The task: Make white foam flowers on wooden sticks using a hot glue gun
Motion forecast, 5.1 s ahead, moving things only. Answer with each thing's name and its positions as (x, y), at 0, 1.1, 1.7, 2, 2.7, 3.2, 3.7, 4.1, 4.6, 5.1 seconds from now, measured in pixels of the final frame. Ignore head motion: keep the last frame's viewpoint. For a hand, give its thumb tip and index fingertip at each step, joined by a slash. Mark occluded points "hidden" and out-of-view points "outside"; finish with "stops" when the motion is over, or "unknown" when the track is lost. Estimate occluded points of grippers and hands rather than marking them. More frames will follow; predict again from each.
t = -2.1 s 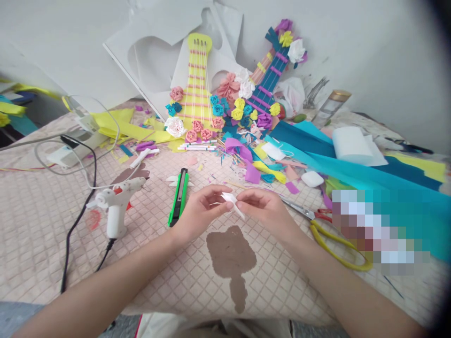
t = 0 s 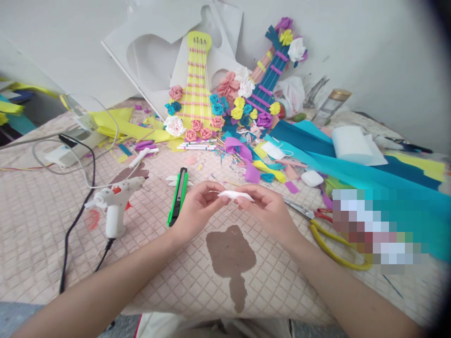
bunch of white foam petals: (235, 195) (241, 194) (241, 194) (237, 196) (233, 202) (232, 199) (229, 196) (196, 157) (181, 153) (170, 145)
green utility knife: (178, 196) (178, 196) (178, 196) (178, 196) (178, 196) (178, 196) (178, 196) (178, 196) (175, 202) (214, 170)
left hand: (231, 198)/(224, 194) (230, 198)/(226, 196) (231, 201)/(226, 198) (233, 203)/(229, 197) (230, 202)/(229, 201) (229, 199)/(226, 200) (221, 196)/(223, 201) (189, 163)/(192, 167) (180, 159)/(182, 162) (168, 152)/(171, 156)
right hand: (239, 199)/(236, 193) (240, 197)/(239, 189) (241, 196)/(240, 189) (237, 200)/(235, 192) (236, 202)/(234, 200) (236, 201)/(236, 196) (238, 196)/(235, 191) (187, 208)/(201, 216) (181, 202)/(193, 210) (222, 176)/(227, 175)

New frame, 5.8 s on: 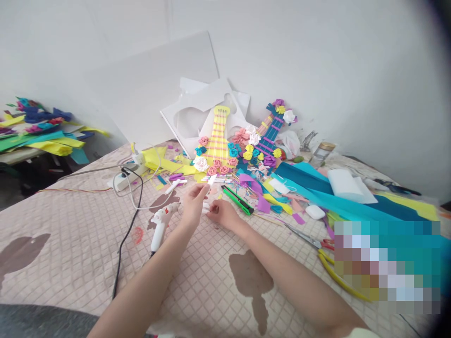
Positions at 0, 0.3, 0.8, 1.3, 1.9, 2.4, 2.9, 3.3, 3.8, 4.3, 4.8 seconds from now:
bunch of white foam petals: (211, 181) (221, 190) (240, 213) (242, 215) (240, 213) (244, 212) (243, 211) (238, 210) (241, 210) stops
white foam petal: (206, 209) (215, 219) (242, 221) (243, 224) (239, 219) hidden hidden hidden hidden hidden hidden
left hand: (209, 186)/(210, 188) (217, 193)/(216, 196) (235, 214)/(235, 216) (239, 217)/(238, 221) (245, 219)/(243, 212) (241, 213)/(241, 210) (240, 214)/(241, 211) (241, 214)/(237, 201) (240, 213)/(241, 212) stops
right hand: (209, 214)/(210, 214) (222, 221)/(224, 221) (244, 222)/(246, 222) (246, 218)/(246, 218) (248, 214)/(251, 214) (249, 215)/(252, 214) (248, 214)/(251, 211) (249, 214)/(250, 210) stops

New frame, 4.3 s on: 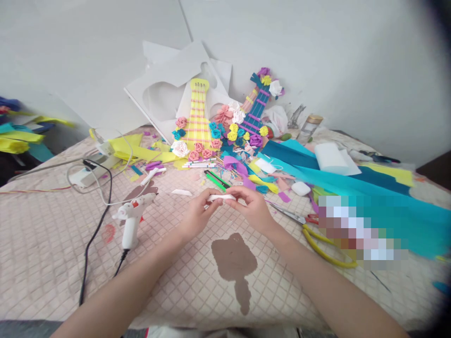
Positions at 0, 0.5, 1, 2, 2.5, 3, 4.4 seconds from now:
white foam petal: (181, 192) (181, 192) (181, 192) (186, 192) (225, 211) (224, 209) hidden
left hand: (222, 200)/(222, 199) (220, 201)/(223, 199) (207, 193)/(213, 192) (184, 195)/(189, 196) (218, 207)/(225, 209) (217, 205)/(225, 207) (219, 201)/(221, 196)
right hand: (227, 200)/(225, 193) (227, 199)/(226, 194) (231, 197)/(230, 190) (234, 194)/(233, 187) (231, 198)/(228, 193) (226, 202)/(224, 196) (229, 196)/(231, 195)

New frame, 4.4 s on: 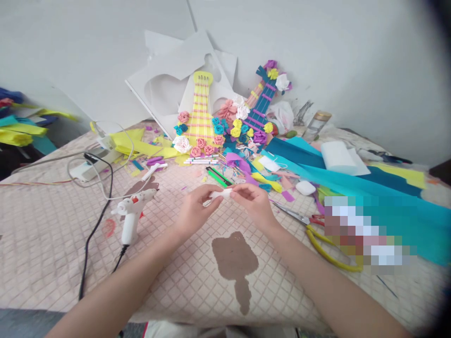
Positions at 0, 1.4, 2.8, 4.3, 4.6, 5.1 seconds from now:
right hand: (232, 194)/(233, 193) (235, 191)/(238, 188) (231, 199)/(231, 190) (228, 200)/(229, 191) (238, 190)/(237, 182) (247, 190)/(240, 189)

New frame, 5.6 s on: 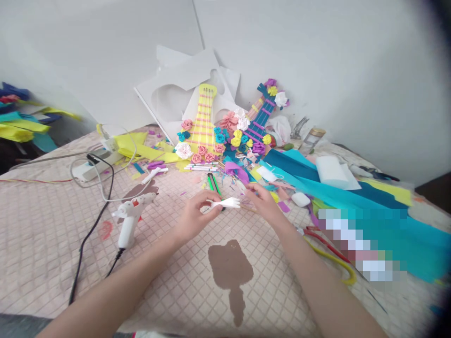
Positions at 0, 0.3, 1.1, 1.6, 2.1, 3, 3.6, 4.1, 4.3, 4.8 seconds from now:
bunch of white foam petals: (228, 203) (231, 210) (235, 217) (231, 209) (217, 196) (218, 196) (225, 205) stops
clear spool of thread: (235, 190) (231, 196) (232, 206) (232, 201) (229, 223) (229, 231) (229, 233) (230, 233) (229, 233) (222, 230)
left hand: (221, 207)/(222, 206) (225, 211)/(224, 213) (229, 221)/(226, 219) (227, 213)/(225, 214) (216, 200)/(213, 202) (215, 201)/(213, 203) (222, 208)/(218, 210) stops
right hand: (244, 191)/(240, 189) (242, 195)/(234, 195) (241, 206)/(242, 205) (253, 198)/(251, 200) (233, 205)/(233, 208) (226, 212)/(225, 215) (225, 213)/(236, 207) (226, 211)/(239, 209) stops

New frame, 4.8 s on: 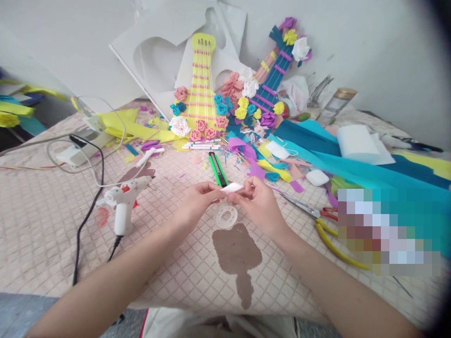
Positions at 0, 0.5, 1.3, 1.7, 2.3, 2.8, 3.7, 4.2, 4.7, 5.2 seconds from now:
bunch of white foam petals: (232, 188) (232, 188) (236, 187) (236, 188) (235, 184) (234, 184) (229, 181) (225, 181) (226, 178) (231, 181)
clear spool of thread: (226, 215) (227, 215) (229, 213) (229, 214) (229, 214) (238, 214) (237, 213) (238, 211) (240, 209) (241, 207)
left hand: (227, 193)/(223, 195) (228, 194)/(225, 196) (230, 193)/(227, 190) (231, 193)/(226, 185) (228, 186)/(221, 181) (229, 188)/(222, 182) (224, 183)/(217, 179) (223, 183)/(216, 179) (221, 182)/(216, 177) (224, 185)/(223, 173)
right hand: (231, 195)/(248, 192) (231, 195)/(249, 193) (231, 193)/(253, 192) (229, 194)/(249, 191) (227, 198)/(234, 178) (231, 197)/(232, 181) (226, 197)/(231, 204) (226, 195)/(224, 199) (229, 190)/(230, 195) (229, 190)/(230, 194)

